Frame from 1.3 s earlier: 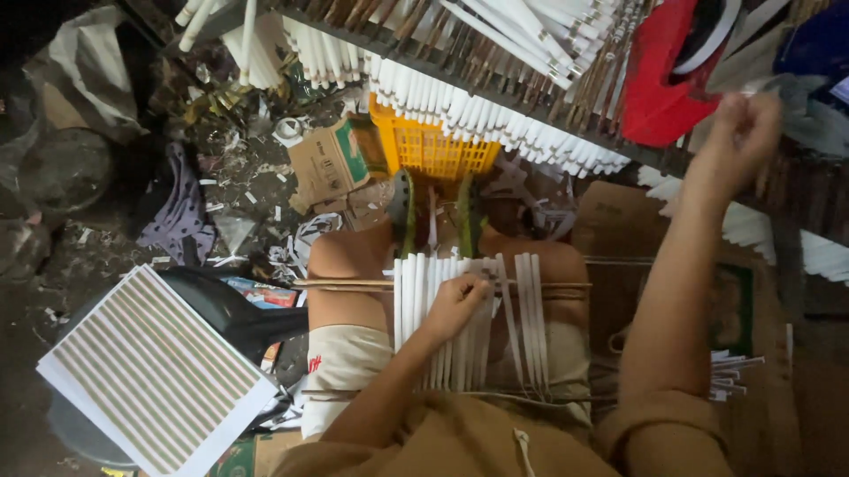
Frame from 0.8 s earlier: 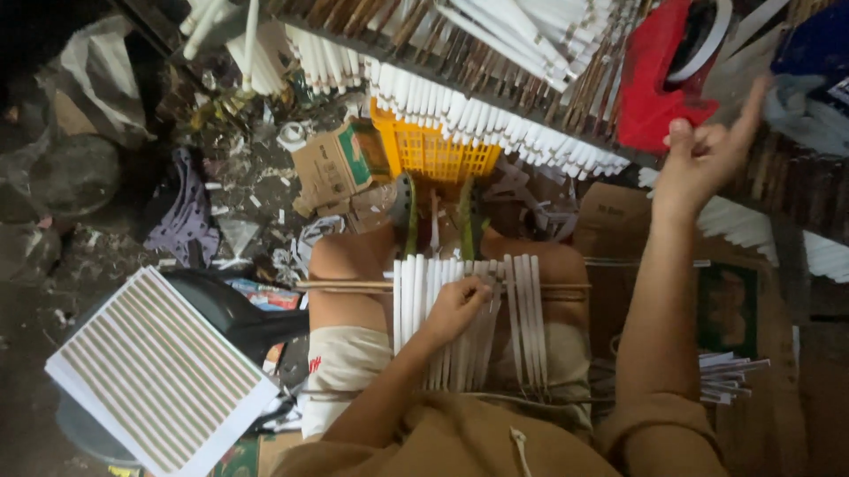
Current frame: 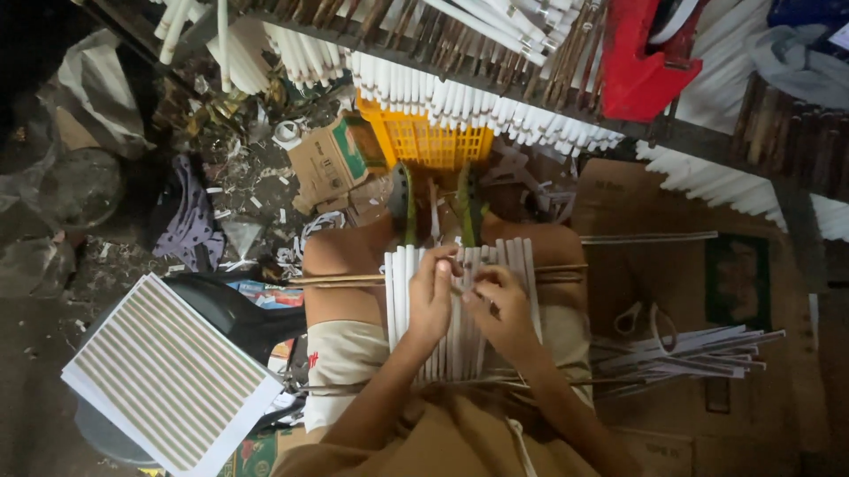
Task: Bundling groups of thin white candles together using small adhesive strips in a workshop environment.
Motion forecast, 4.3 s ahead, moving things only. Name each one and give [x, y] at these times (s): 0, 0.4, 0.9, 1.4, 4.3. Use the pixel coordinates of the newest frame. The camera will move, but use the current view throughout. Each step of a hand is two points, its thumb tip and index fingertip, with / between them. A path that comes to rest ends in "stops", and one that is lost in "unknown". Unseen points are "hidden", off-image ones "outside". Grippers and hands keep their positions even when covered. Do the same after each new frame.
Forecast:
small white adhesive strip: [464, 274] [506, 266] [603, 246] [528, 263] hidden
left hand: [442, 261]/[458, 251] [490, 277]/[499, 270] [502, 302]/[517, 247] [519, 290]/[515, 261] [498, 283]/[502, 275]
right hand: [462, 292]/[473, 305] [512, 272]/[510, 278] [600, 255]/[608, 260] [534, 263]/[544, 261] unknown

